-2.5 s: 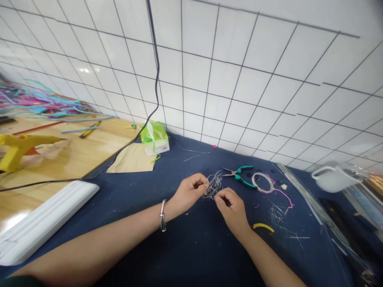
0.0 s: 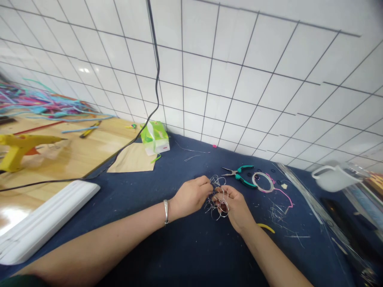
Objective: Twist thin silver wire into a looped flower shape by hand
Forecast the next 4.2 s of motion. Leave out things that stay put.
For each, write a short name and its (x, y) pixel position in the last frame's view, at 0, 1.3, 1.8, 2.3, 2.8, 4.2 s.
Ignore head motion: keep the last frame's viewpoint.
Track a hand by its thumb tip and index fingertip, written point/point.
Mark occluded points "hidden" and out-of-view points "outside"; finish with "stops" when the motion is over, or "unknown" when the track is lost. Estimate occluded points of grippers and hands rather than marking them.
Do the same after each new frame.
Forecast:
silver wire looped flower: (218, 199) (216, 193) (213, 197) (213, 194) (211, 184) (215, 147)
left hand: (209, 192)/(212, 194) (213, 191)/(215, 190) (213, 193)/(213, 194) (205, 193)/(207, 194) (202, 185)/(206, 179) (205, 124)/(208, 126)
right hand: (220, 194)/(219, 191) (226, 190)/(226, 190) (220, 195)/(219, 194) (219, 195)/(219, 193) (225, 194)/(225, 191) (236, 142)/(232, 139)

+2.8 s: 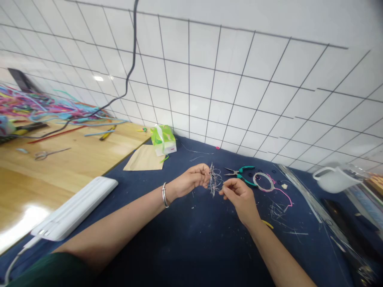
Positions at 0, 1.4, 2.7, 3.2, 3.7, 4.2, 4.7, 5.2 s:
silver wire looped flower: (214, 179) (216, 147) (215, 147) (218, 144) (215, 148) (217, 149) (217, 146) (217, 151)
left hand: (205, 181)/(209, 175) (207, 130)/(210, 131) (213, 139)/(215, 136) (217, 145)/(217, 145) (214, 151)/(218, 151) (211, 152)/(213, 154) (212, 148)/(210, 150) (213, 156)/(210, 156)
right hand: (225, 189)/(225, 186) (232, 143)/(229, 141) (221, 150)/(215, 153) (223, 150)/(221, 153) (220, 153)/(218, 156) (222, 156)/(220, 160) (229, 151)/(227, 146) (227, 151)/(225, 146)

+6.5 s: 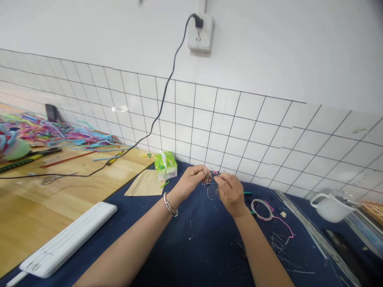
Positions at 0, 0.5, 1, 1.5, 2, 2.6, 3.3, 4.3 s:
silver wire looped flower: (211, 183) (217, 176) (218, 176) (217, 176) (215, 179) (217, 178) (217, 176) (214, 178)
left hand: (208, 172)/(212, 178) (211, 176)/(214, 178) (213, 178)/(214, 176) (212, 176)/(214, 177) (211, 179)/(214, 177) (213, 184)/(214, 181) (212, 180)/(211, 183) (211, 183)/(213, 181)
right hand: (221, 182)/(214, 178) (219, 177)/(218, 174) (222, 178)/(219, 174) (219, 180)/(216, 176) (217, 182)/(214, 181) (223, 175)/(218, 178) (221, 179)/(218, 181) (218, 184)/(215, 188)

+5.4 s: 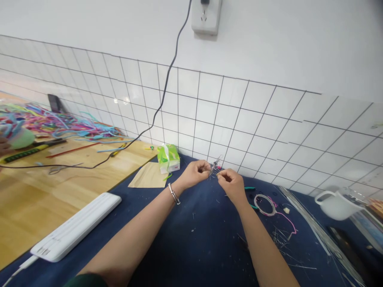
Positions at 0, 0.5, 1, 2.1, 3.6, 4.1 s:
silver wire looped flower: (215, 168) (217, 172) (217, 173) (217, 174) (222, 179) (222, 187)
left hand: (208, 173)/(210, 173) (214, 177)/(215, 176) (210, 179)/(212, 177) (212, 180)/(215, 175) (219, 184)/(222, 180) (216, 178)/(218, 176)
right hand: (222, 177)/(219, 178) (221, 176)/(219, 179) (222, 179)/(220, 181) (225, 172)/(228, 169) (233, 176)/(230, 175) (222, 178)/(221, 175)

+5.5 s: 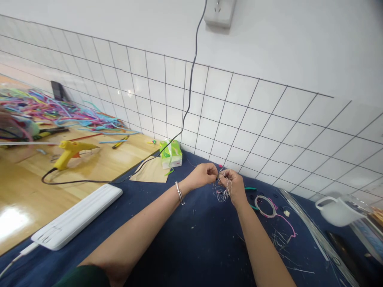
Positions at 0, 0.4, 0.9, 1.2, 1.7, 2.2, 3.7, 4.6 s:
silver wire looped flower: (221, 186) (218, 189) (218, 187) (221, 185) (216, 174) (235, 204) (246, 214) (246, 213)
left hand: (213, 177)/(215, 178) (212, 180)/(214, 180) (212, 181)/(214, 180) (214, 179)/(214, 178) (216, 175)/(215, 176) (236, 214)/(236, 215) (245, 226)/(243, 221) (242, 223)/(240, 224)
right hand: (222, 177)/(221, 176) (220, 181)/(219, 180) (219, 179)/(220, 178) (221, 178)/(219, 177) (223, 184)/(223, 182) (238, 221)/(237, 215) (239, 227)/(243, 224) (247, 225)/(241, 224)

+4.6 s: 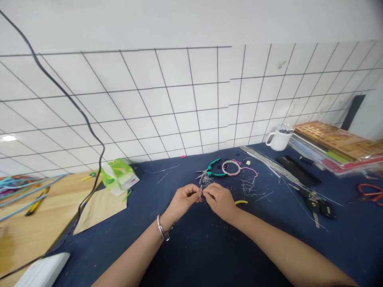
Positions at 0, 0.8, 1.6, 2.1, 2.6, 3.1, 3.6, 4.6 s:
silver wire looped flower: (203, 185) (201, 183) (208, 190) (205, 195) (203, 194) (200, 191) (197, 195) (196, 195)
left hand: (202, 194)/(202, 196) (199, 190)/(199, 192) (195, 188)/(196, 188) (192, 191)/(193, 192) (189, 191)/(190, 193) (195, 194)/(198, 192) (190, 186)/(194, 193) (190, 188)/(191, 191)
right hand: (208, 193)/(203, 196) (207, 192)/(207, 181) (208, 191)/(212, 194) (207, 197)/(210, 199) (206, 196)/(208, 198) (206, 193)/(204, 195) (206, 195)/(200, 198) (200, 195)/(201, 193)

